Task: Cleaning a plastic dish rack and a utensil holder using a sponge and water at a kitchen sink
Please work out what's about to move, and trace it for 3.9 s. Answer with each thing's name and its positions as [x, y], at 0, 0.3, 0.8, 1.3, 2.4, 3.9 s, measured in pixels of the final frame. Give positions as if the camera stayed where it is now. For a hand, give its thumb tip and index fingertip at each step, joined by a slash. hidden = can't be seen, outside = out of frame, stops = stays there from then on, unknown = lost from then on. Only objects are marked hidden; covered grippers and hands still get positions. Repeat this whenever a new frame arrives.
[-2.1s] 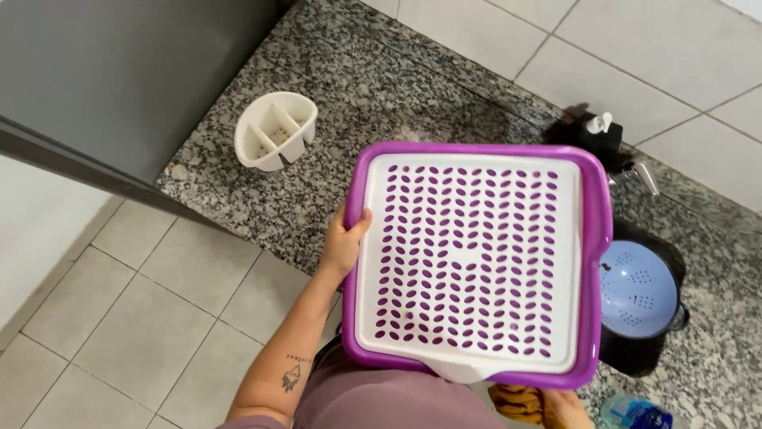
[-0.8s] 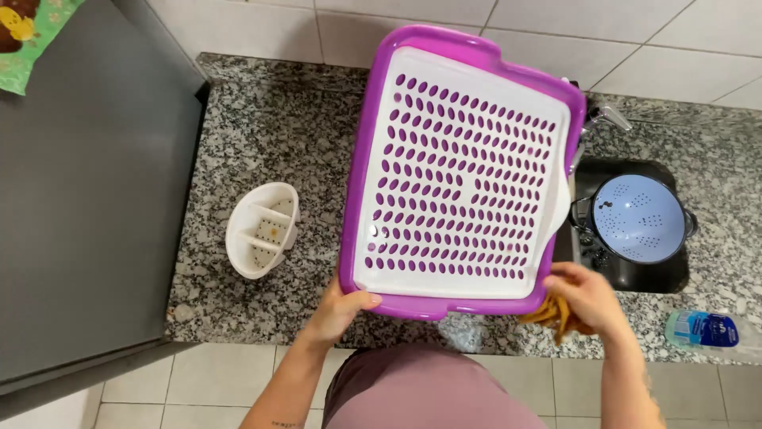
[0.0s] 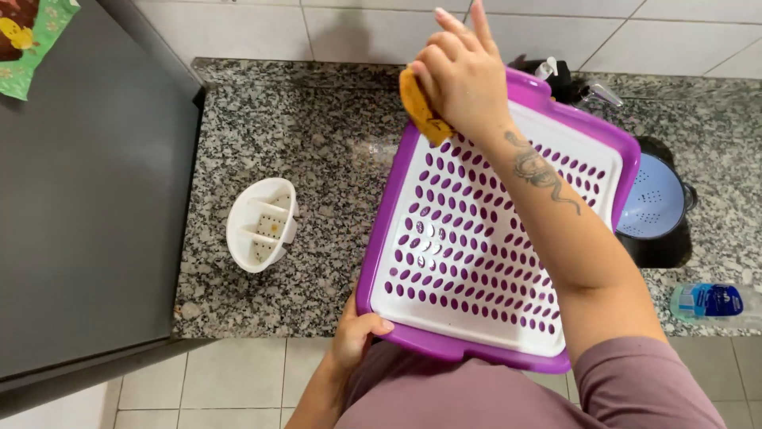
purple and white dish rack tray: [494, 217] [449, 179] [571, 100] [617, 170] [614, 166] [579, 234]
orange cloth: [423, 107] [562, 93] [566, 270] [700, 260] [683, 254] [618, 291]
left hand: [389, 325]/[396, 276] [381, 308]/[372, 257] [498, 259]/[493, 197] [474, 166]/[458, 127] [450, 157]/[448, 151] [458, 207]/[476, 174]
right hand: [407, 78]/[414, 80] [596, 27]/[607, 80] [588, 203]/[563, 202] [728, 201]/[744, 196] [714, 191]/[719, 192] [631, 250]/[632, 242]

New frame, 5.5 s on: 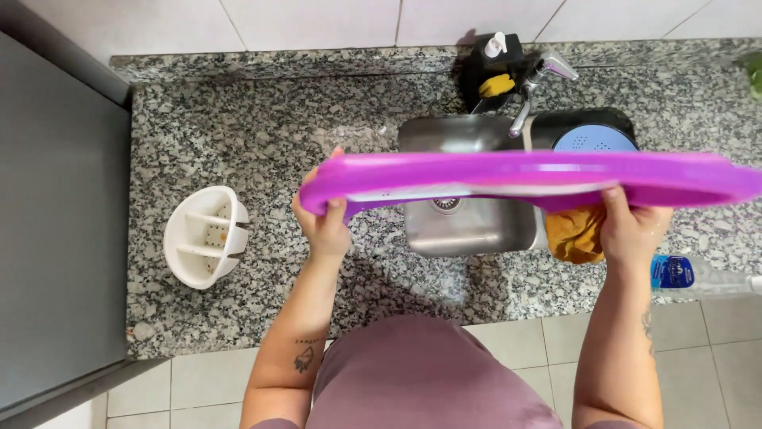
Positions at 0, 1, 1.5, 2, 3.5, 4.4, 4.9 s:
purple and white dish rack tray: [524, 181] hidden hidden [215, 35] outside [383, 30] [383, 30]
white plastic utensil holder: [205, 236] [205, 236] [205, 236] [205, 236] [205, 236] [205, 236] [137, 255]
orange cloth: [575, 232] [288, 139] [299, 83] [346, 178] [359, 170] [343, 155] [288, 303]
black soap dispenser caddy with yellow sponge: [494, 69] [494, 69] [494, 69] [494, 69] [394, 77] [396, 85] [396, 85]
right hand: [605, 182]/[620, 175] [268, 167]/[253, 147] [282, 105]/[274, 76] [328, 204]/[324, 182] [363, 88]/[429, 68] [320, 162]/[315, 136] [260, 344]/[234, 339]

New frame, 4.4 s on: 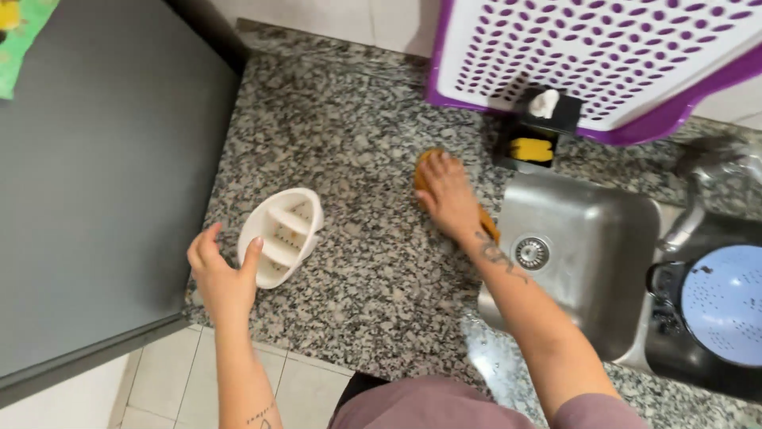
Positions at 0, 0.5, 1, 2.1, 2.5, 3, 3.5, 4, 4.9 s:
white plastic utensil holder: [281, 236] [216, 241] [189, 305] [521, 276] [594, 337] [608, 333] [574, 302] [569, 259] [566, 263]
orange cloth: [443, 188] [333, 323] [303, 242] [578, 364] [636, 293] [619, 265] [567, 308] stops
left hand: [261, 242]/[219, 229] [198, 281]/[200, 276] [168, 346]/[167, 340] [483, 322]/[484, 268] [578, 378]/[565, 317] [615, 392]/[596, 325] [554, 332]/[540, 289] [546, 277]/[544, 248] [550, 281]/[542, 247]
right hand: [416, 190]/[421, 161] [302, 366]/[279, 350] [269, 265]/[235, 245] [623, 381]/[619, 366] [681, 314]/[668, 303] [671, 284]/[657, 274] [738, 282]/[721, 279] [658, 338]/[657, 343] [679, 353]/[678, 330]

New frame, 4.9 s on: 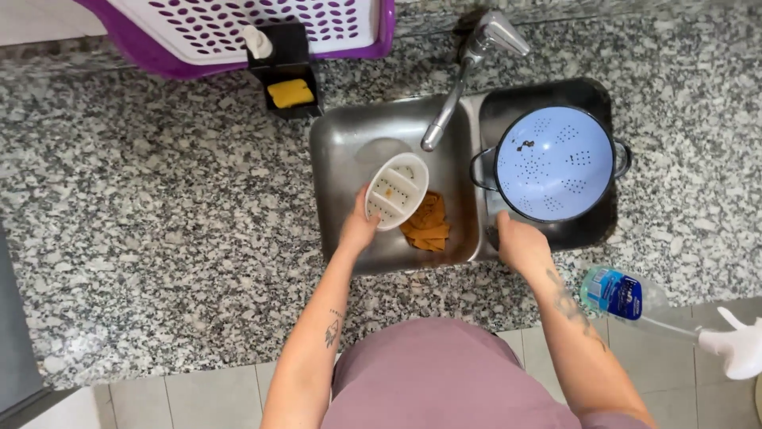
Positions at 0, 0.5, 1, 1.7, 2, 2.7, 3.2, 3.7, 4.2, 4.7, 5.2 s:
white plastic utensil holder: [396, 191] [386, 209] [386, 209] [386, 209] [386, 209] [386, 209] [386, 209] [395, 182] [384, 177] [355, 207] [394, 201]
steel wool scourer: hidden [310, 111] [276, 68] [415, 189] [430, 192] [416, 160] [389, 139] [400, 151] [410, 163] [395, 204] [379, 250]
chrome faucet with lever handle: [476, 54] [476, 54] [476, 54] [481, 43] [476, 54] [494, 38] [472, 54] [472, 54] [472, 54] [471, 67] [473, 66]
left hand: [382, 214]/[367, 184] [229, 98]/[225, 41] [231, 57]/[237, 29] [488, 50]/[510, 14] [499, 37]/[498, 24] [513, 67]/outside [368, 130]/[380, 117] [383, 190]/[377, 179] [365, 173]/[386, 170] [332, 214]/[341, 188] [353, 202]/[373, 188]
right hand: [507, 236]/[505, 215] [319, 118]/[322, 86] [274, 61]/[281, 46] [400, 198]/[412, 188] [429, 196]/[438, 184] [405, 166]/[405, 141] [386, 120]/[390, 123] [398, 166]/[388, 150] [421, 177]/[402, 168] [517, 101]/[507, 65] [374, 268]/[372, 228]

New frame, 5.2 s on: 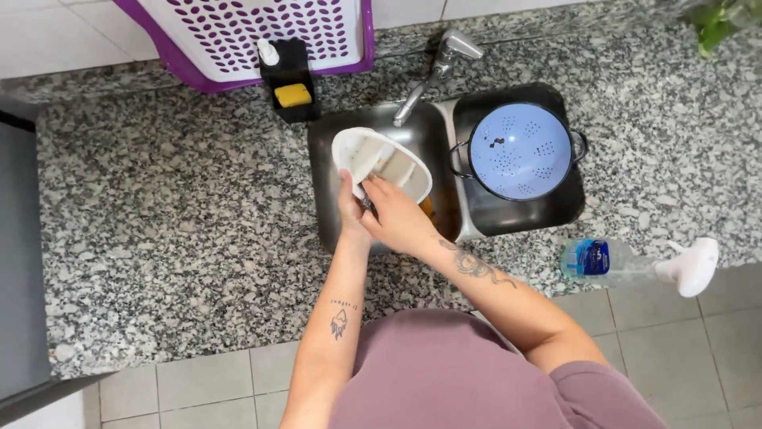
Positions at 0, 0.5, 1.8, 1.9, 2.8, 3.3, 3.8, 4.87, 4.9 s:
white plastic utensil holder: [381, 164] [379, 157] [366, 144] [365, 149] [342, 155] [359, 153] [369, 159] [353, 155] [360, 156]
steel wool scourer: [368, 200] [369, 181] [358, 178] [357, 179] [339, 189] [354, 188] [369, 187] hidden hidden
left hand: [346, 166]/[364, 160] [352, 161]/[365, 145] [350, 150]/[326, 127] [342, 149]/[332, 130] [318, 159]/[329, 145] [363, 155]/[327, 126] [373, 162]/[337, 131] [362, 165]/[327, 128] [363, 166]/[328, 127]
right hand: [364, 213]/[362, 183] [381, 188]/[376, 184] [371, 171]/[359, 165] [367, 167]/[358, 163] [346, 196]/[340, 187] [373, 177]/[360, 175] [374, 196]/[375, 187] [369, 199]/[355, 193] [367, 201]/[353, 194]

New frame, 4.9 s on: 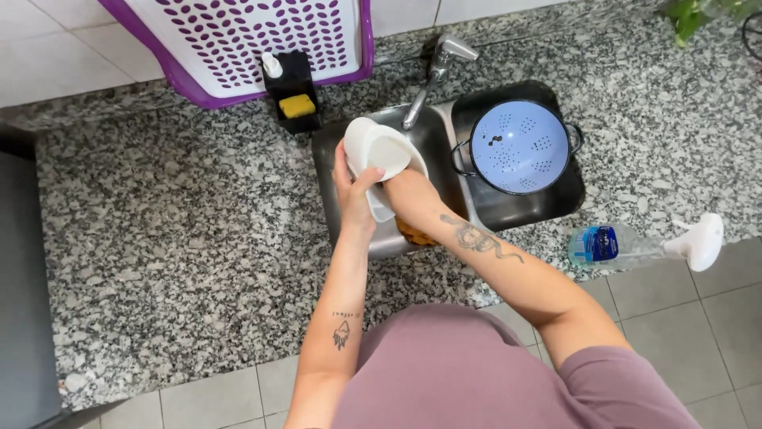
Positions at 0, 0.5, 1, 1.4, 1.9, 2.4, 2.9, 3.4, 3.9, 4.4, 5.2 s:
white plastic utensil holder: [383, 161] [376, 157] [392, 170] [385, 167] [392, 169] [392, 176] [391, 176] [396, 171] [392, 170] [387, 163] [394, 160]
steel wool scourer: hidden [369, 192] [381, 183] [394, 174] hidden hidden hidden [425, 155] [441, 167] [401, 201] [381, 215]
left hand: [383, 172]/[343, 138] [373, 167]/[333, 140] [393, 172]/[354, 143] [389, 165]/[352, 137] [395, 183]/[355, 147] [389, 177]/[359, 150] [376, 174]/[357, 154] [396, 200]/[365, 180] [416, 202]/[363, 149] [398, 194]/[352, 153] [394, 202]/[360, 152]
right hand: [382, 207]/[368, 202] [387, 214]/[364, 202] [383, 204]/[374, 202] [413, 178]/[392, 166] [400, 206]/[394, 174] [390, 191]/[382, 174] [390, 201]/[380, 187] [404, 171]/[409, 159] [425, 167]/[425, 157] [403, 193]/[384, 179] [395, 209]/[371, 210]

